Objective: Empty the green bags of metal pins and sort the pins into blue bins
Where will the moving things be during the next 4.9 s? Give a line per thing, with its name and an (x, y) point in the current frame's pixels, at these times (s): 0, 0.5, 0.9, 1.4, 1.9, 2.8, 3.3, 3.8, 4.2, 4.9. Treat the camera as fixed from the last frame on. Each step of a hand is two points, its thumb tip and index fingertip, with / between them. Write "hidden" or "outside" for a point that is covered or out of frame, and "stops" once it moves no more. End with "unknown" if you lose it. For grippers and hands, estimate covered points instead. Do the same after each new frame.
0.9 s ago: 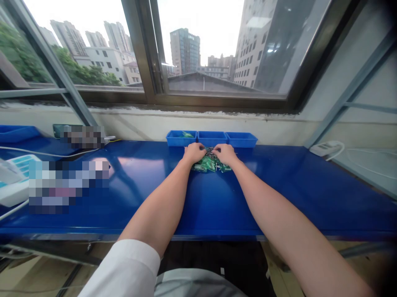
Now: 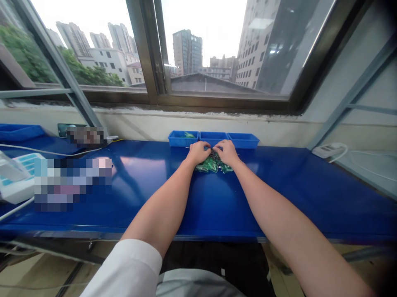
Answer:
metal pin: (213, 148) (215, 146) (213, 146) (233, 141) hidden hidden hidden hidden hidden hidden
right hand: (215, 147)/(213, 149) (217, 145)/(214, 146) (216, 147)/(213, 147) (233, 143)/(233, 136) (226, 146)/(234, 136) (215, 154)/(214, 156) (218, 146)/(218, 149) (216, 147)/(215, 144) (223, 143)/(221, 141) (226, 148)/(234, 135)

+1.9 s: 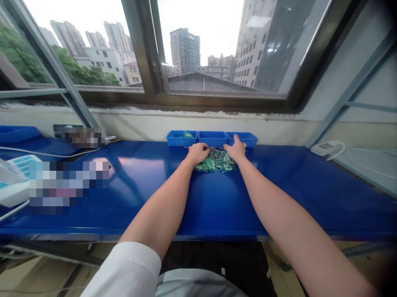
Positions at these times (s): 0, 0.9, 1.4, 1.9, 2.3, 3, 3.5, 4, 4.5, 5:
right hand: (225, 145)/(233, 135) (214, 154)/(213, 156) (217, 146)/(216, 148) (214, 146)/(213, 143) (222, 142)/(219, 140) (225, 147)/(232, 134) (212, 154)/(213, 151) (213, 152)/(215, 155) (215, 142)/(218, 152) (215, 142)/(217, 150)

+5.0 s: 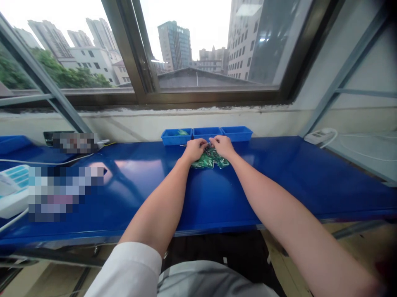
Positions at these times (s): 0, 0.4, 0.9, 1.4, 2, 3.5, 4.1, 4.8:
metal pin: hidden hidden hidden hidden hidden (209, 143) (207, 142) (224, 133)
right hand: (210, 139)/(212, 146) (210, 140)/(212, 146) (211, 140)/(211, 142) (221, 142)/(226, 130) (207, 152)/(209, 148) (211, 140)/(210, 144) (209, 142)/(209, 142) (222, 138)/(225, 129)

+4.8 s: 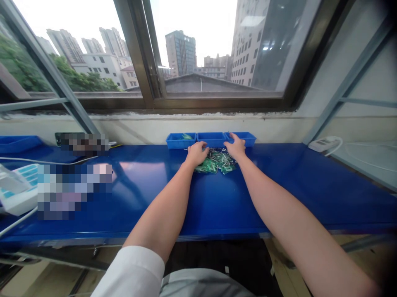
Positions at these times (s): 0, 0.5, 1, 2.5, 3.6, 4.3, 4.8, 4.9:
right hand: (226, 143)/(229, 134) (225, 148)/(232, 134) (217, 150)/(217, 147) (213, 150)/(213, 153) (212, 143)/(215, 147) (224, 145)/(231, 135) (221, 151)/(222, 148) (221, 151)/(222, 150)

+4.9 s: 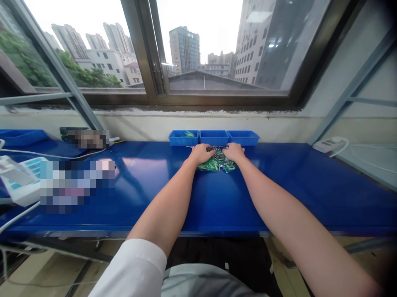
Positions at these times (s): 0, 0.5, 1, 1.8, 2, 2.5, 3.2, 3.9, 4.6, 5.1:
metal pin: hidden hidden (217, 144) (213, 145) (215, 143) (232, 138) hidden hidden hidden hidden
right hand: (223, 150)/(225, 148) (222, 150)/(220, 150) (217, 142)/(219, 141) (216, 145)/(217, 145) (219, 142)/(220, 142) (233, 142)/(233, 136) (216, 148)/(219, 144) (217, 151)/(216, 152) (215, 148)/(214, 147) (216, 146)/(216, 145)

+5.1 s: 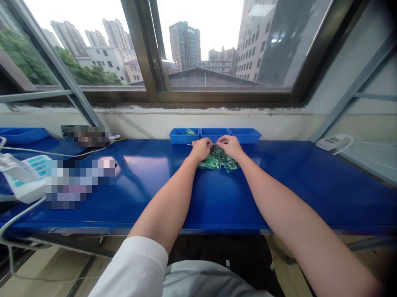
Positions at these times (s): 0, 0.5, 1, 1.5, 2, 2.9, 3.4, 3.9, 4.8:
small green plastic bag: hidden hidden hidden hidden hidden hidden (215, 141) (215, 141) (207, 138)
left hand: (210, 144)/(212, 146) (213, 144)/(211, 139) (215, 147)/(211, 141) (205, 146)/(208, 142) (209, 148)/(209, 145) (209, 147)/(210, 145) (213, 140)/(215, 136) (209, 144)/(213, 138) (204, 137)/(207, 135)
right hand: (217, 143)/(217, 143) (225, 138)/(225, 137) (230, 139)/(235, 127) (223, 147)/(218, 143) (217, 150)/(215, 147) (217, 150)/(216, 148) (214, 144)/(215, 139) (221, 142)/(220, 143) (220, 141)/(220, 135)

